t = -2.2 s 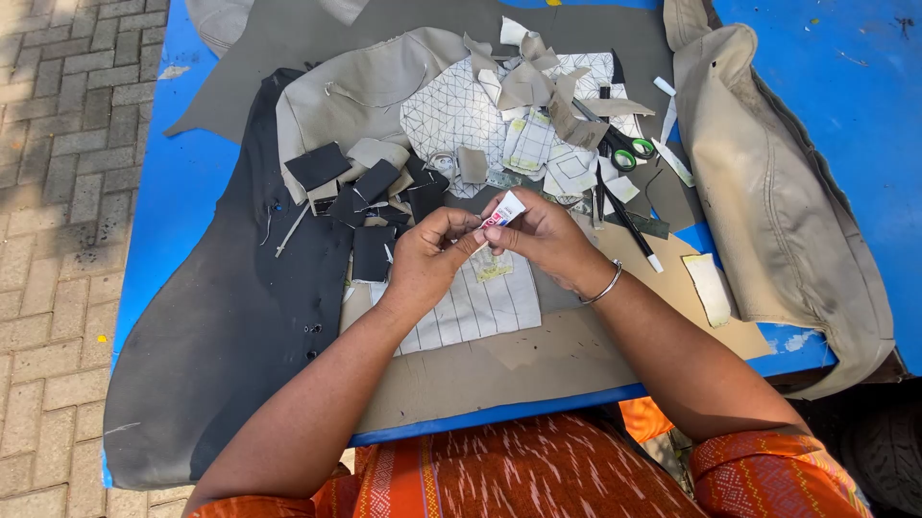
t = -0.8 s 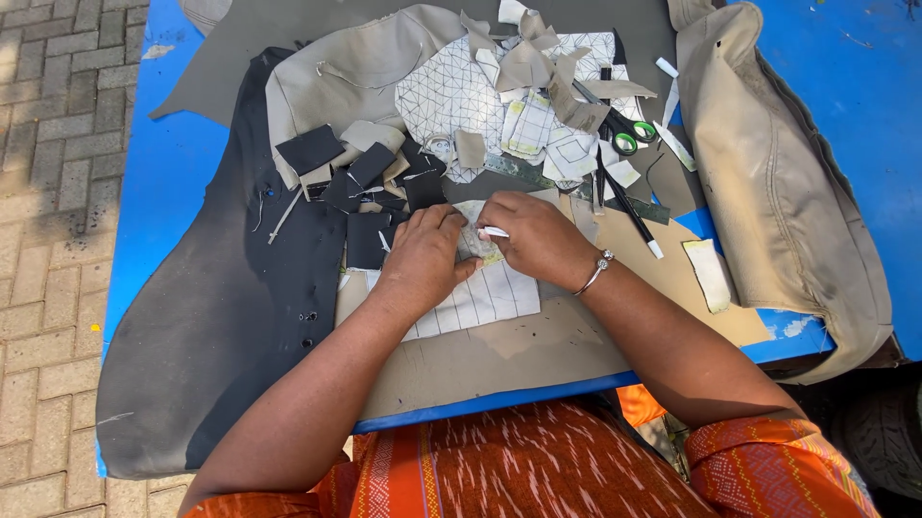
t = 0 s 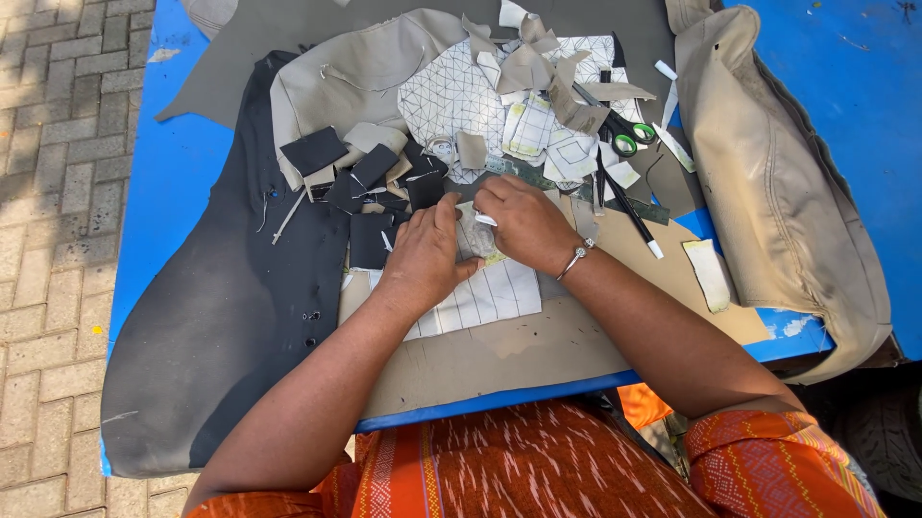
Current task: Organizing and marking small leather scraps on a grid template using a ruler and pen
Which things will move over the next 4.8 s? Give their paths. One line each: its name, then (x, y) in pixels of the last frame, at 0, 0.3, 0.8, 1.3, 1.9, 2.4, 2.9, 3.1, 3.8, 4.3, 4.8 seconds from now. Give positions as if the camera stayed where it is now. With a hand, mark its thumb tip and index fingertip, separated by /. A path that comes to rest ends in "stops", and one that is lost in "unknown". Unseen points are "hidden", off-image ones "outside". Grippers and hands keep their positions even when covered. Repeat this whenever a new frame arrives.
small white glue tube: (486, 220) (484, 221) (490, 223) (490, 232) (541, 165) (553, 166) stops
gray leather scrap with glue-stained backing: (477, 236) (475, 235) (478, 235) (475, 236) (487, 234) (485, 234) (483, 221) (478, 208) (472, 216) (480, 214) (496, 214)
left hand: (476, 265)/(457, 199) (476, 266)/(457, 198) (476, 265)/(457, 197) (476, 266)/(456, 197) (474, 263)/(470, 214) (469, 261)/(469, 223) (471, 245)/(462, 190) (488, 264)/(485, 221) (499, 266)/(484, 228) (475, 247)/(479, 230) (482, 219)/(487, 203)
right hand: (496, 214)/(480, 210) (497, 214)/(479, 210) (498, 222)/(484, 218) (490, 233)/(479, 233) (557, 172)/(541, 151) (515, 260)/(502, 235) (504, 215)/(492, 193) (494, 207)/(488, 186) (498, 240)/(484, 215) (504, 239)/(492, 227) (497, 219)/(492, 199)

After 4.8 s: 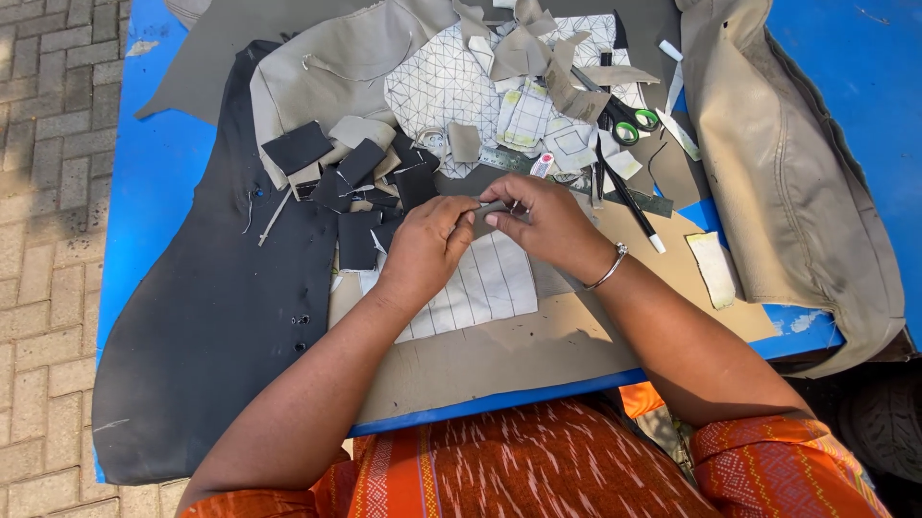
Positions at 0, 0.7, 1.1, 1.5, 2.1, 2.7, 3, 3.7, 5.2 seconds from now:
small white glue tube: (542, 165) (542, 165) (542, 165) (542, 165) (542, 165) (542, 165) (517, 176) (484, 217) (482, 259)
gray leather scrap with glue-stained backing: (488, 211) (482, 220) (480, 219) (412, 190) (385, 202) (384, 213) stops
black leather scrap with white grid backing: (524, 119) (524, 119) (524, 119) (524, 119) (524, 119) (480, 218) (480, 218) (479, 220) (478, 213)
left hand: (474, 217)/(479, 200) (473, 223)/(474, 216) (484, 232)/(476, 210) (400, 199)/(409, 183) (439, 243)/(448, 226) (463, 249)/(471, 230) (471, 251)/(474, 236) (470, 254)/(460, 198) (468, 258)/(455, 190)
right hand: (490, 218)/(484, 196) (489, 214)/(488, 204) (492, 207)/(488, 202) (559, 140)/(550, 117) (536, 159)/(532, 152) (539, 202)/(509, 214) (547, 171)/(530, 164) (494, 217)/(481, 206) (492, 247)/(469, 243)

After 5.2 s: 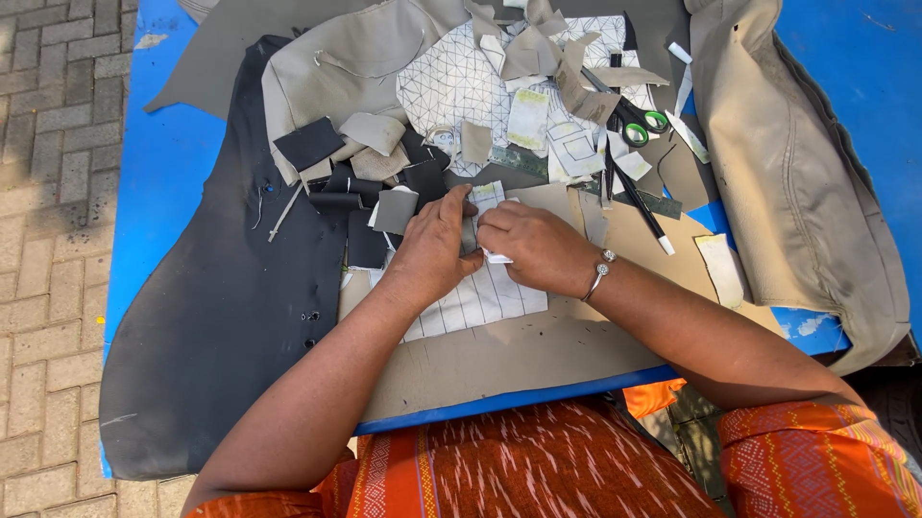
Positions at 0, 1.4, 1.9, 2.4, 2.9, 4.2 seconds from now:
small white glue tube: (497, 258) (534, 169) (516, 174) stops
black leather scrap with white grid backing: (488, 211) (491, 220) (490, 210) (490, 196) (486, 198) (487, 180)
left hand: (478, 257)/(467, 188) (470, 240)/(472, 196) (464, 239)/(476, 199) (496, 254)/(496, 217) (504, 257)/(495, 215) (479, 203)/(480, 193)
right hand: (503, 246)/(481, 242) (556, 173)/(539, 149) (510, 232)/(515, 226) (512, 209)/(521, 204) (514, 208)/(501, 202) (574, 185)/(569, 153)

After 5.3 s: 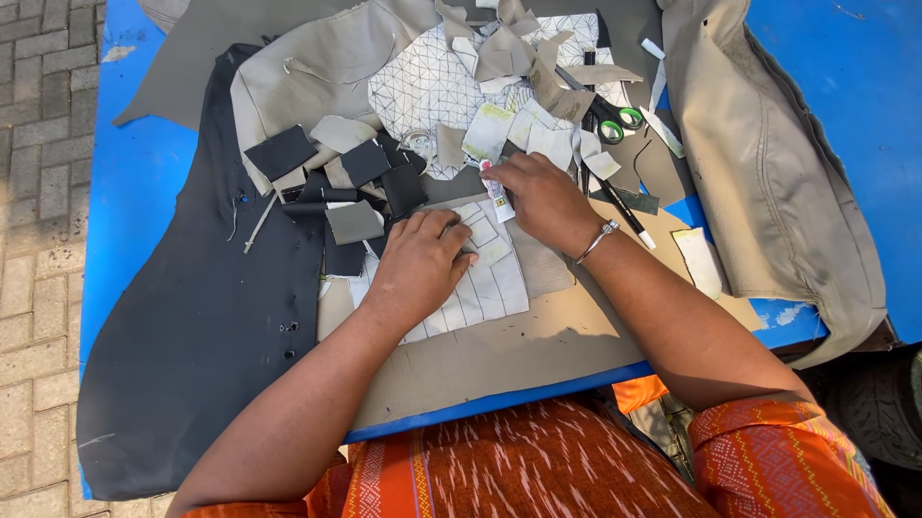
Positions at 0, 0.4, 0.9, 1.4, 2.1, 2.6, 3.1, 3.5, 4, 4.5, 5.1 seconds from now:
small white glue tube: (497, 194) (492, 176) (546, 147) (512, 184) (491, 216) (484, 239) (492, 239) (485, 230) (526, 183) (553, 179) (553, 179)
white-backed leather scrap with yellow edges: (487, 132) (493, 170) (526, 134) (488, 198) (500, 134) stops
left hand: (468, 259)/(468, 232) (475, 254)/(472, 232) (475, 263)/(468, 218) (479, 260)/(463, 189) (480, 266)/(452, 188) (475, 266)/(464, 223) (475, 265)/(464, 215) (478, 266)/(462, 214) (473, 258)/(465, 208) (459, 242)/(451, 201) (466, 245)/(472, 222)
right hand: (515, 188)/(486, 174) (499, 179)/(497, 177) (539, 149)/(535, 142) (507, 191)/(501, 189) (480, 219)/(478, 211) (492, 233)/(472, 227) (498, 232)/(477, 227) (494, 221)/(473, 215) (546, 172)/(523, 164) (502, 268)/(485, 228) (480, 229)/(471, 203)

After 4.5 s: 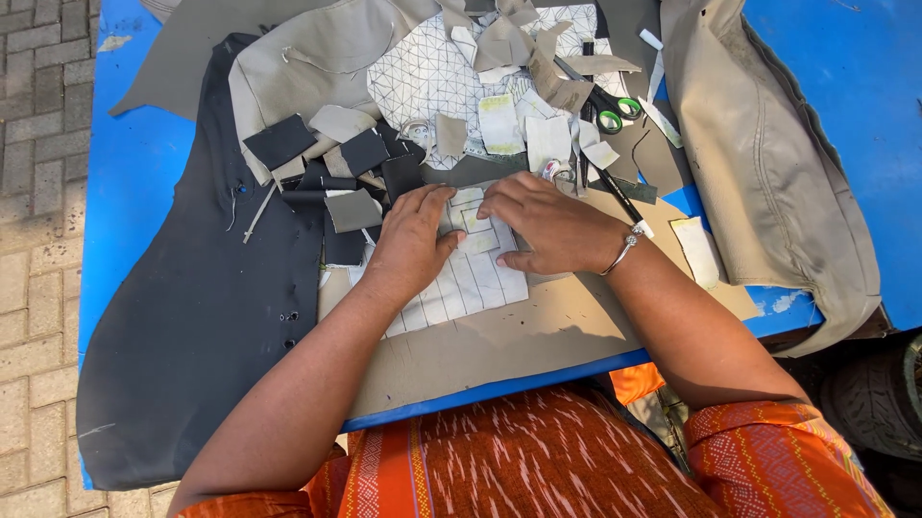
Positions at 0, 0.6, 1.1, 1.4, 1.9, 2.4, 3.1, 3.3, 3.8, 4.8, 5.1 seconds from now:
small white glue tube: (552, 171) (552, 171) (552, 171) (552, 171) (552, 171) (552, 171) (552, 171) (552, 171) (525, 185) (475, 210) (492, 184)
gray leather scrap with white lined backing: (474, 223) (473, 215) (473, 201) (468, 200) (466, 202) (474, 201) (334, 140) (341, 155) stops
white-backed leather scrap with yellow edges: (500, 124) (500, 124) (500, 124) (500, 124) (500, 124) (500, 124) (496, 124) (493, 123) (455, 177) (461, 201) (461, 202)
left hand: (458, 232)/(451, 191) (467, 233)/(472, 210) (493, 267)/(479, 217) (498, 265)/(476, 217) (483, 248)/(474, 218) (466, 219)/(466, 214) (355, 155)/(345, 135) (419, 188)/(417, 165) (446, 210)/(450, 183) (464, 254)/(464, 247) (463, 258)/(448, 235)
right hand: (502, 257)/(485, 218) (480, 218)/(471, 192) (489, 193)/(485, 172) (485, 191)/(483, 179) (499, 206)/(486, 214) (496, 218)/(485, 228) (503, 166)/(501, 151) (496, 155)/(496, 145) (475, 193)/(468, 194) (474, 213)/(465, 203) (477, 192)/(477, 181)

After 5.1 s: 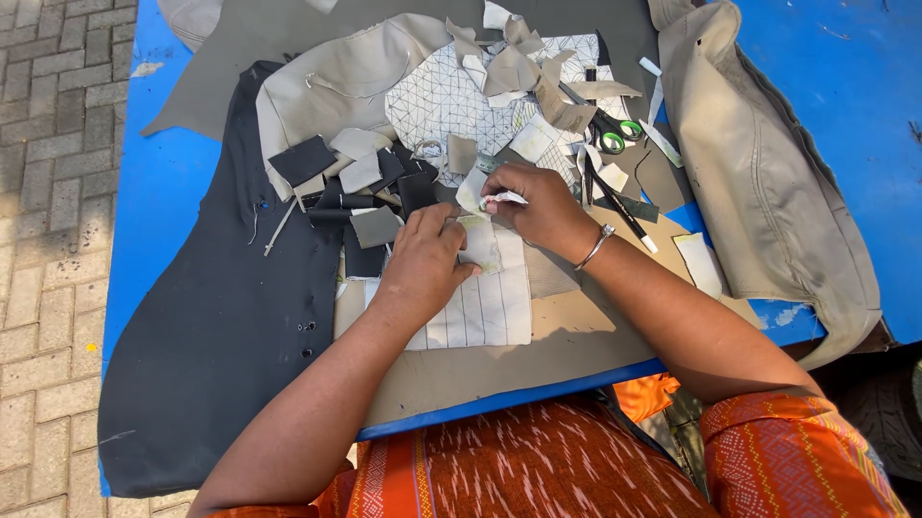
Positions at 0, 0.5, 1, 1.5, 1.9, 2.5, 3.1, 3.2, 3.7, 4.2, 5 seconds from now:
small white glue tube: (503, 199) (498, 238) (481, 221) (485, 214) (485, 223) (488, 221) (477, 222) (469, 228) (522, 186) (526, 177) (526, 177)
white-backed leather scrap with yellow edges: (473, 216) (475, 240) stops
left hand: (474, 270)/(459, 248) (461, 257)/(458, 237) (461, 256)/(458, 238) (461, 256)/(457, 240) (461, 253)/(458, 239) (462, 256)/(457, 240) (460, 256)/(458, 240) (462, 256)/(458, 240) (459, 256)/(457, 238) (462, 253)/(459, 233) (465, 263)/(467, 227)
right hand: (488, 206)/(488, 196) (491, 246)/(481, 238) (475, 222)/(470, 215) (489, 210)/(474, 205) (493, 223)/(479, 216) (491, 217)/(478, 209) (479, 209)/(467, 210) (471, 220)/(460, 218) (536, 181)/(516, 174) (497, 264)/(484, 242) (494, 236)/(484, 229)

